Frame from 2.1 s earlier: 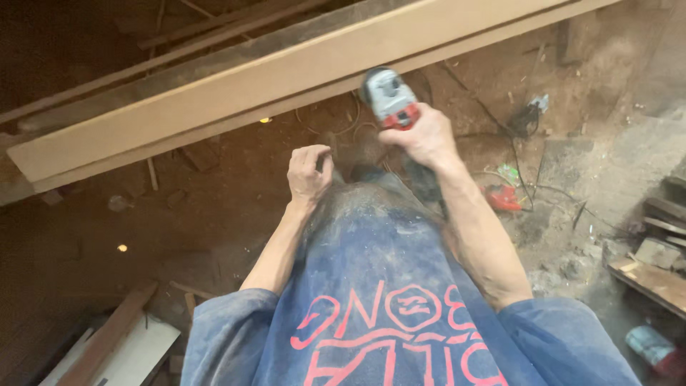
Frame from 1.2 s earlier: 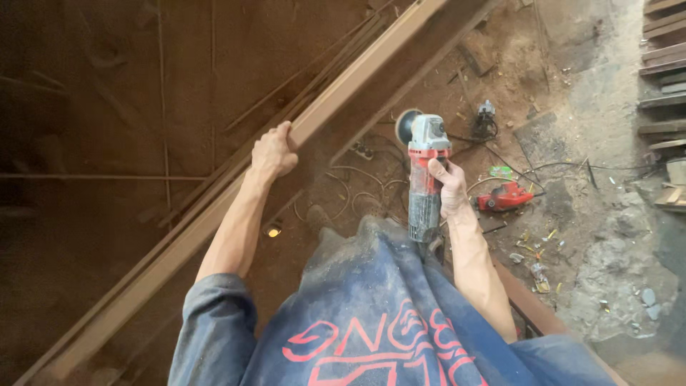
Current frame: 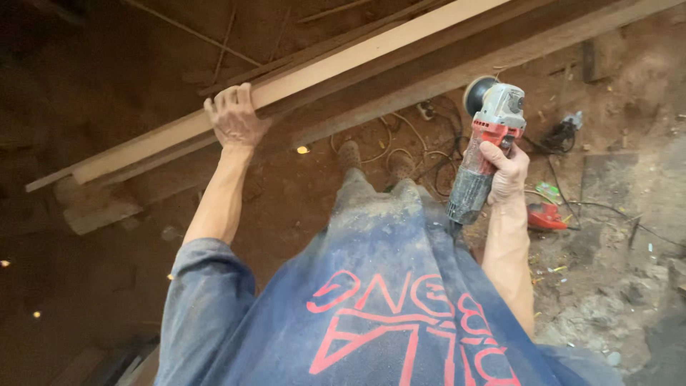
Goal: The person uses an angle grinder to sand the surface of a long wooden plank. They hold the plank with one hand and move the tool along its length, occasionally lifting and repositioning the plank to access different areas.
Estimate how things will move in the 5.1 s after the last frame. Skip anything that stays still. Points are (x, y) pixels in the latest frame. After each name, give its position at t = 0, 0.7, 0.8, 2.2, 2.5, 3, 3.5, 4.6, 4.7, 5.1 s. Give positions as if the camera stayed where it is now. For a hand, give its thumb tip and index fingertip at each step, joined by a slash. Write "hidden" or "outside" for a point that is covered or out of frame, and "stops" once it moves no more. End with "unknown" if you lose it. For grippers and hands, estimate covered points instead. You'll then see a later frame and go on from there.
red and grey angle grinder: (491, 139) (529, 178) (536, 189) (653, 64) outside outside (672, 2) (663, 25) (649, 42) (529, 83)
long pale sanded wooden plank: (375, 51) (466, 48) (464, 62) outside outside hidden hidden hidden hidden hidden
long wooden plank with green paint mark: hidden hidden hidden outside outside (365, 35) (437, 71) (472, 67) (475, 57) (475, 57)
left hand: (282, 114)/(251, 86) (400, 110)/(364, 75) (401, 124)/(368, 86) outside outside (456, 54)/outside (483, 92)/(496, 16) (538, 100)/(534, 42) (589, 125)/(561, 80) (536, 152)/(496, 119)
right hand: (486, 145)/(484, 134) (523, 183)/(520, 166) (528, 193)/(525, 175) (628, 66)/(646, 58) outside outside outside (665, 20)/(652, 13) (660, 36)/(634, 35) (558, 84)/(522, 76)

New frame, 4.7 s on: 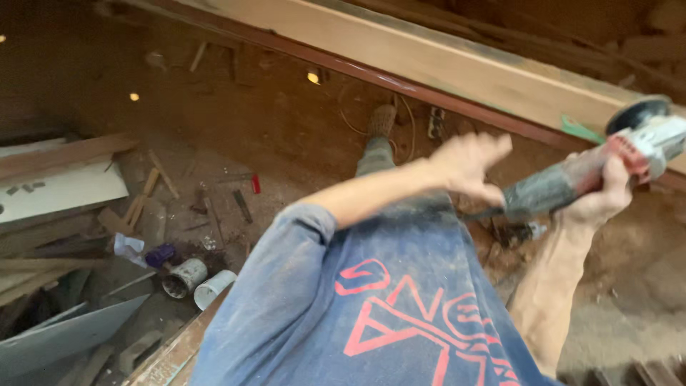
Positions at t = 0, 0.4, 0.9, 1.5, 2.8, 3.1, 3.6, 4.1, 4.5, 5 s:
red and grey angle grinder: (607, 163) (477, 112) (334, 72) (275, 111) (277, 87) (222, 65) (140, 27) (258, 77) (278, 83) (149, 28)
left hand: (502, 198)/(513, 139) (438, 182)/(438, 133) (321, 146)/(323, 101) (272, 141)/(281, 116) (273, 110)/(281, 98) (216, 81)/(233, 74) (137, 39)/(156, 28) (247, 93)/(265, 84) (270, 103)/(285, 96) (151, 42)/(168, 33)
right hand: (617, 163)/(603, 148) (488, 122)/(477, 101) (312, 71)/(343, 65) (259, 111)/(285, 109) (252, 79)/(275, 83) (201, 63)/(234, 64) (117, 30)/(160, 31) (237, 75)/(269, 81) (257, 81)/(283, 87) (124, 32)/(169, 36)

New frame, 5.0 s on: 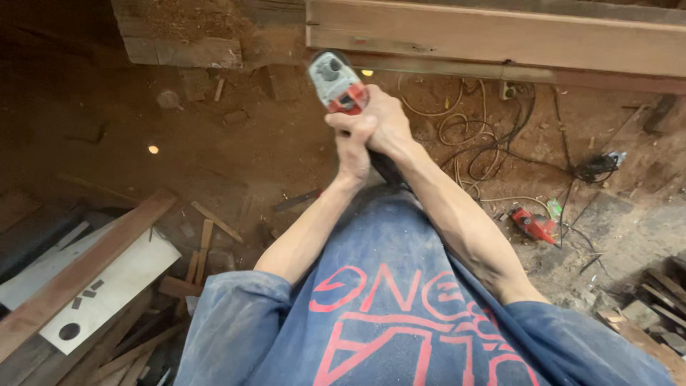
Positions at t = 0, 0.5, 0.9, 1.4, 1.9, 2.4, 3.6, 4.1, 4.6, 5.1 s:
red and grey angle grinder: (349, 103) (410, 113) (394, 113) (360, 106) (457, 121) (485, 122) (330, 99) (434, 114) (332, 106) (441, 124)
left hand: (370, 122)/(364, 100) (428, 137)/(412, 120) (416, 137)/(401, 123) (380, 131)/(377, 111) (469, 150)/(466, 134) (505, 154)/(498, 127) (352, 122)/(350, 99) (442, 142)/(430, 123) (352, 133)/(352, 113) (440, 156)/(424, 139)
right hand: (332, 120)/(361, 102) (387, 123)/(406, 110) (370, 123)/(394, 108) (340, 118)/(369, 105) (432, 121)/(456, 113) (465, 129)/(484, 119) (311, 113)/(348, 94) (411, 117)/(433, 111) (316, 120)/(351, 95) (413, 123)/(441, 116)

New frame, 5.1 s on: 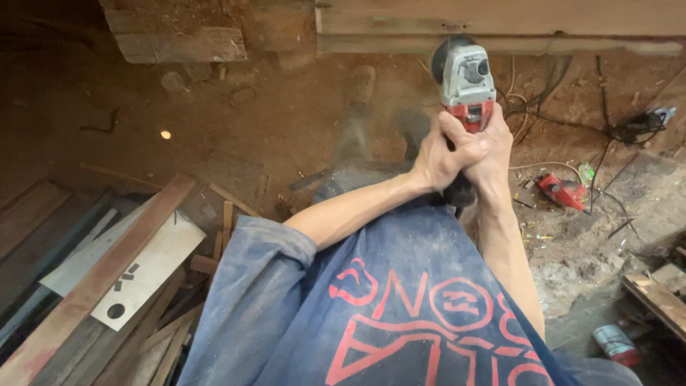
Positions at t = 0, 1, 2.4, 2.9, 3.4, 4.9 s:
red and grey angle grinder: (469, 114) (381, 108) (440, 106) (571, 111) outside outside
left hand: (468, 150)/(449, 130) (399, 134)/(394, 105) (464, 141)/(456, 104) (589, 144)/(577, 115) outside outside
right hand: (438, 117)/(469, 105) (354, 121)/(394, 91) (421, 124)/(455, 99) (554, 117)/(573, 102) outside outside

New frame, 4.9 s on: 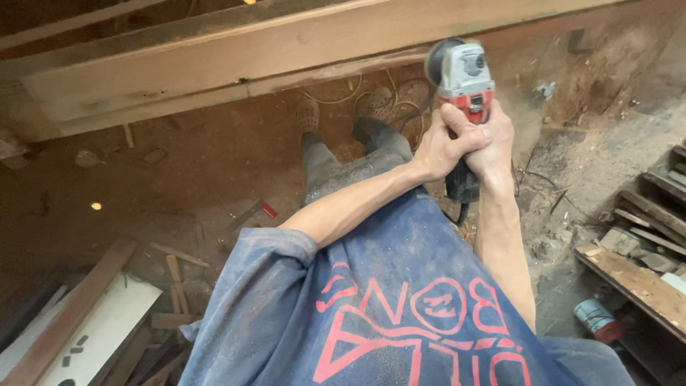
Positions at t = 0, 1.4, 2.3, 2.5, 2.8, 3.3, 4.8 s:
red and grey angle grinder: (467, 107) (285, 139) (296, 145) (364, 131) (355, 130) (322, 130) (390, 107)
left hand: (477, 136)/(469, 116) (307, 163)/(303, 131) (318, 169)/(321, 147) (380, 160)/(379, 148) (370, 158)/(376, 142) (344, 154)/(347, 130) (418, 126)/(408, 97)
right hand: (431, 118)/(454, 103) (268, 159)/(300, 121) (281, 159)/(312, 131) (336, 138)/(359, 125) (330, 139)/(357, 123) (301, 148)/(336, 117) (378, 127)/(404, 99)

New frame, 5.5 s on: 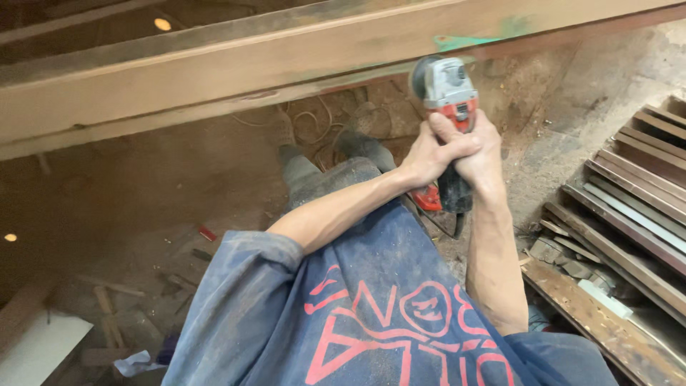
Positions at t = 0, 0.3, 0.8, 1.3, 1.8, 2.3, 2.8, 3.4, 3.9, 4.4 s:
red and grey angle grinder: (454, 116) (495, 109) (260, 146) (316, 140) (279, 148) (166, 166) (354, 139) (412, 130) (365, 138) (385, 132)
left hand: (473, 142)/(471, 123) (512, 136)/(506, 122) (285, 169)/(283, 136) (336, 167)/(338, 139) (299, 170)/(301, 147) (184, 186)/(189, 149) (370, 165)/(375, 148) (425, 160)/(423, 150) (380, 166)/(380, 149) (404, 156)/(404, 142)
right hand: (433, 120)/(449, 112) (477, 112)/(489, 101) (245, 171)/(279, 134) (294, 157)/(323, 135) (258, 165)/(288, 136) (146, 192)/(185, 150) (331, 148)/(361, 133) (390, 138)/(415, 126) (347, 151)/(379, 130) (367, 139)/(391, 126)

